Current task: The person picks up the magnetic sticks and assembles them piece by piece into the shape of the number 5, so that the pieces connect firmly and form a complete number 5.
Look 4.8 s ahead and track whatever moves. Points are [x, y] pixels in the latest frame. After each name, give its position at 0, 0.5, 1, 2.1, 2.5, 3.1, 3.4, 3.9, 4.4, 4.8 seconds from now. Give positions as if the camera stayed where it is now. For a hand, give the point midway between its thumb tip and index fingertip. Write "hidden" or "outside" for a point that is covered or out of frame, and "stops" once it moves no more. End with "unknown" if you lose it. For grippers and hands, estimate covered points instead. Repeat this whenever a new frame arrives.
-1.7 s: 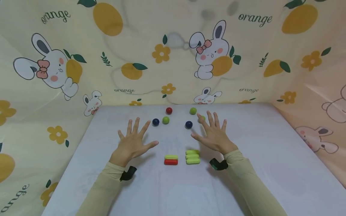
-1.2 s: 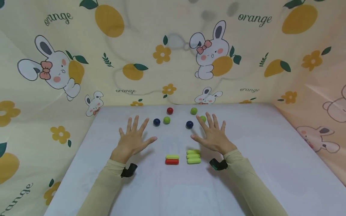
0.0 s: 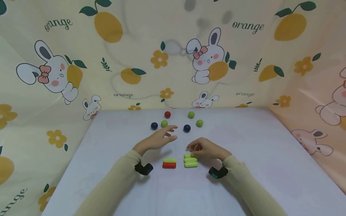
lime green magnetic stick: [190, 155] [191, 153] [194, 144] [196, 135] [196, 134] [194, 134] [192, 134] [184, 134] [177, 138] [177, 137]
dark blue magnetic ball: [187, 128] [187, 128] [187, 128] [185, 130] [184, 131] [185, 133] [183, 134] [175, 135] [168, 139] [168, 139]
left hand: [181, 132] [186, 131] [187, 130] [190, 130] [189, 131] [189, 133] [188, 133] [180, 135] [174, 139] [173, 139]
right hand: [192, 152] [194, 152] [198, 143] [200, 133] [200, 133] [198, 133] [196, 134] [195, 132] [198, 129] [207, 121]

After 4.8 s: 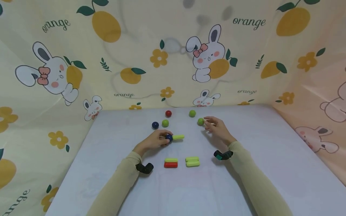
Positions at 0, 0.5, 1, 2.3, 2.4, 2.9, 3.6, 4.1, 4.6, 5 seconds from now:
lime green magnetic stick: [178, 137] [178, 136] [178, 137] [178, 137] [178, 137] [179, 139] [178, 139] [178, 139] [184, 134] [185, 132]
dark blue magnetic ball: [169, 138] [169, 138] [170, 138] [169, 139] [169, 139] [169, 139] [169, 139] [169, 139] [175, 135] [176, 131]
green magnetic ball: [201, 122] [201, 122] [200, 125] [192, 136] [192, 137] [190, 138] [187, 139] [187, 138] [193, 134] [194, 131]
right hand: [208, 120] [206, 118] [203, 124] [195, 136] [194, 137] [193, 139] [189, 139] [188, 138] [193, 134] [195, 131]

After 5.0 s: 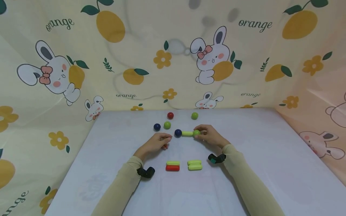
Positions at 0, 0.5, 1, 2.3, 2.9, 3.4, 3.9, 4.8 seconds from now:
lime green magnetic stick: [173, 163] [173, 163] [173, 163] [173, 158] [179, 144] [178, 143] [178, 142] [178, 140]
left hand: [175, 138] [176, 139] [181, 151] [176, 158] [181, 144] [181, 142] [181, 140] [181, 139]

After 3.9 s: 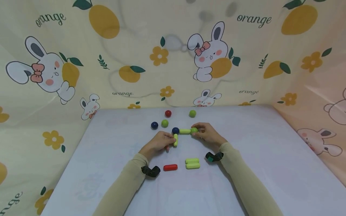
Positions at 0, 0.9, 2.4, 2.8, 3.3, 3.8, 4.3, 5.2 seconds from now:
dark blue magnetic ball: [155, 125] [155, 125] [155, 125] [155, 125] [155, 125] [155, 125] [154, 126] [158, 134]
left hand: [179, 139] [179, 138] [178, 136] [177, 136] [176, 136] [160, 120] [157, 123] [163, 133]

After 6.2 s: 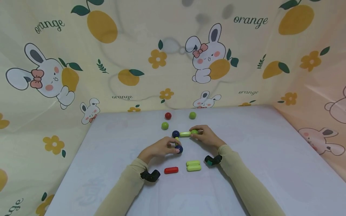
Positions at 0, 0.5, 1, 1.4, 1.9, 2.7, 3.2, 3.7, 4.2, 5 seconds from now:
right hand: [193, 133] [193, 133] [193, 133] [193, 133] [193, 132] [192, 130] [195, 127] [199, 135] [197, 157] [197, 158]

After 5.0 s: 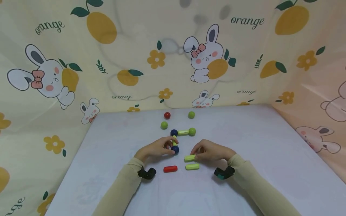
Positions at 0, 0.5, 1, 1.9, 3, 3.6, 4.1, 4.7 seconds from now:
lime green magnetic stick: [191, 158] [189, 147] [186, 149] stops
green magnetic ball: [191, 115] [191, 115] [191, 115] [191, 115] [191, 115] [191, 115] [191, 115] [197, 120]
right hand: [196, 157] [194, 147] [191, 148] [190, 147] [197, 135] [200, 116] [194, 115] [200, 120]

